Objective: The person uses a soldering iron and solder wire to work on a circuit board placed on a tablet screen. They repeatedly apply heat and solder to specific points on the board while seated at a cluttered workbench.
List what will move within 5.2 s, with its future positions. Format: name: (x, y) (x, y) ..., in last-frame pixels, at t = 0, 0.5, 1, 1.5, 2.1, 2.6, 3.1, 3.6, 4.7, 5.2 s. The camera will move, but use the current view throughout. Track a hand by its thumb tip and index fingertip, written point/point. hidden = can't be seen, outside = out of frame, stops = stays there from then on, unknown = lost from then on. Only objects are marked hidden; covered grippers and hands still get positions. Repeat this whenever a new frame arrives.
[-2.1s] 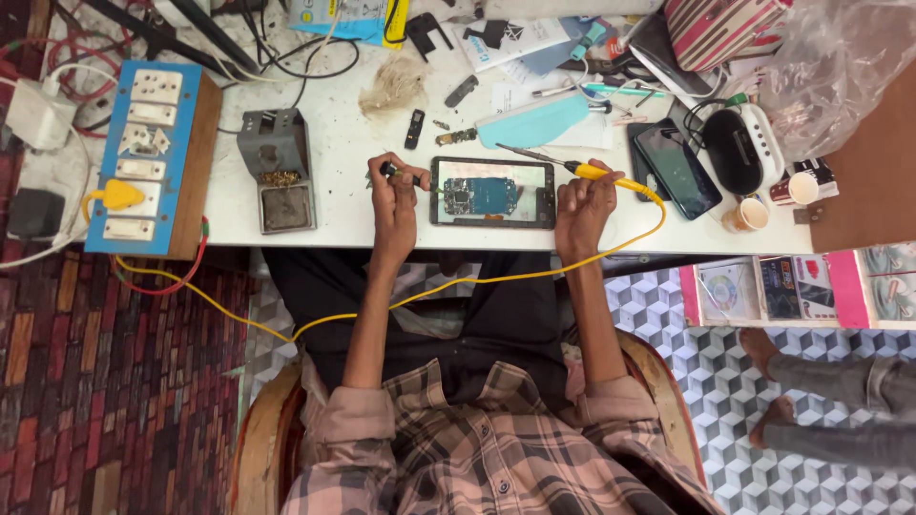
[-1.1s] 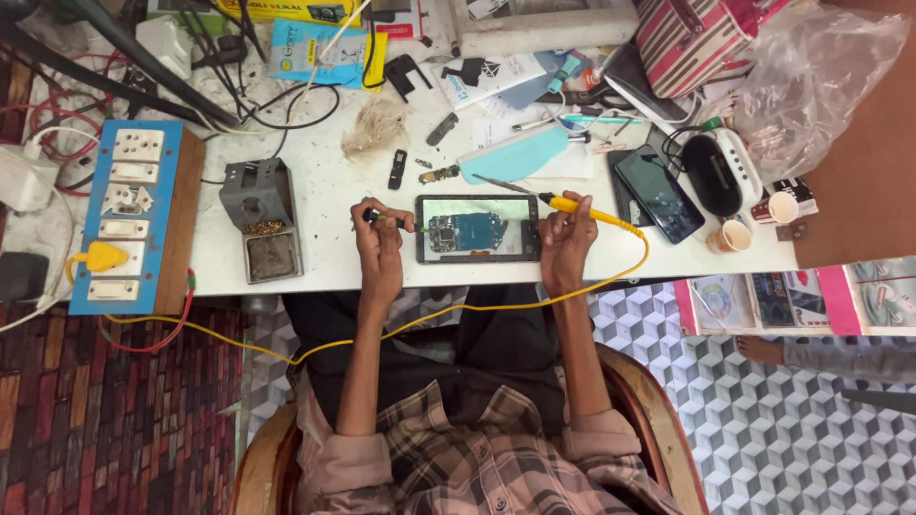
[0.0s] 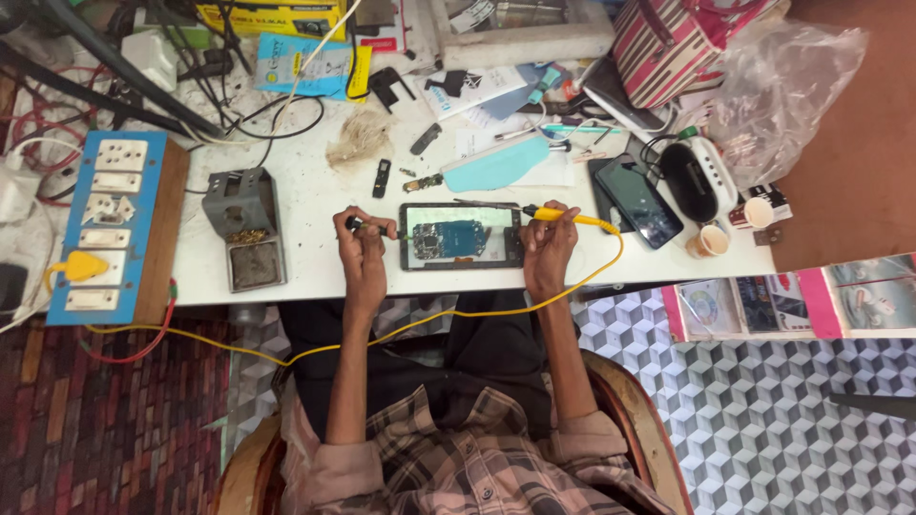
yellow soldering iron: (545, 215) (549, 214) (547, 216) (522, 222) stops
right hand: (576, 209)/(545, 205) (581, 217)/(550, 209) (586, 220)/(548, 213) (545, 204)/(530, 214) (538, 207)/(530, 223) stops

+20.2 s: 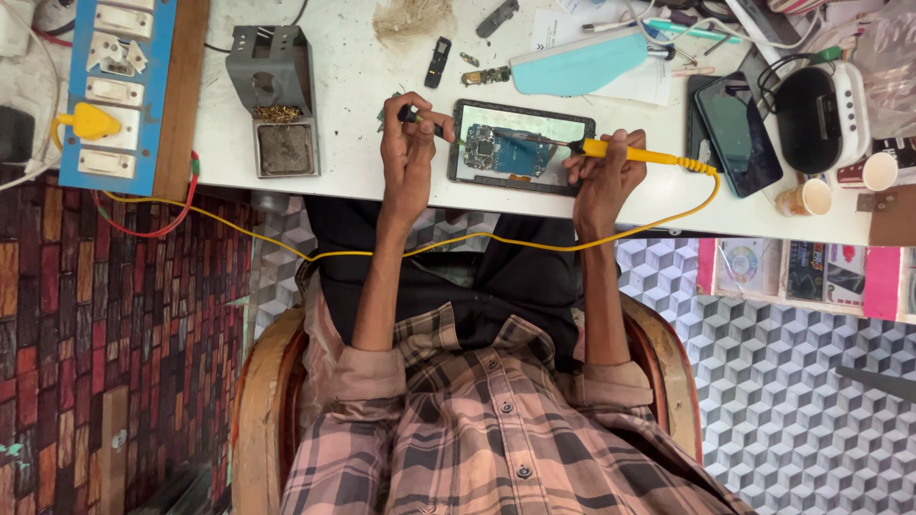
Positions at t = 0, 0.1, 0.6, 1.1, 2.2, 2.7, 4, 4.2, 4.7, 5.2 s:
yellow soldering iron: (595, 147) (594, 147) (609, 144) (619, 145) (597, 147) (596, 145) (613, 141) (614, 139) (602, 147) (597, 148)
right hand: (625, 134)/(607, 148) (625, 134)/(605, 147) (639, 137)/(614, 141) (650, 137)/(629, 142) (624, 135)/(605, 141) (621, 135)/(602, 142) (619, 137)/(619, 132) (626, 135)/(616, 137) (631, 135)/(606, 141) (625, 134)/(602, 141)

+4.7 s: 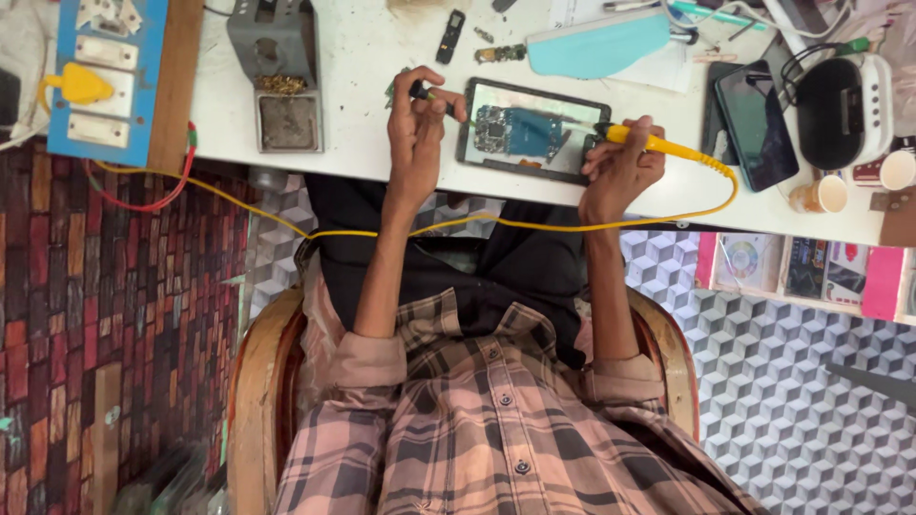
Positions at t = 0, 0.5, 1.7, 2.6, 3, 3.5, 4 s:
yellow soldering iron: (620, 134) (615, 135) (612, 133) (610, 114) (606, 123) (628, 133) (617, 130)
left hand: (442, 99)/(443, 80) (443, 96)/(443, 79) (442, 93)/(442, 76) (446, 98)/(449, 78) (444, 103)/(449, 78) (440, 95)/(444, 70) (445, 91)/(442, 54)
right hand: (652, 123)/(624, 128) (645, 122)/(619, 128) (642, 118)/(617, 126) (594, 89)/(596, 117) (592, 102)/(594, 125) (654, 118)/(635, 129) (639, 113)/(622, 124)

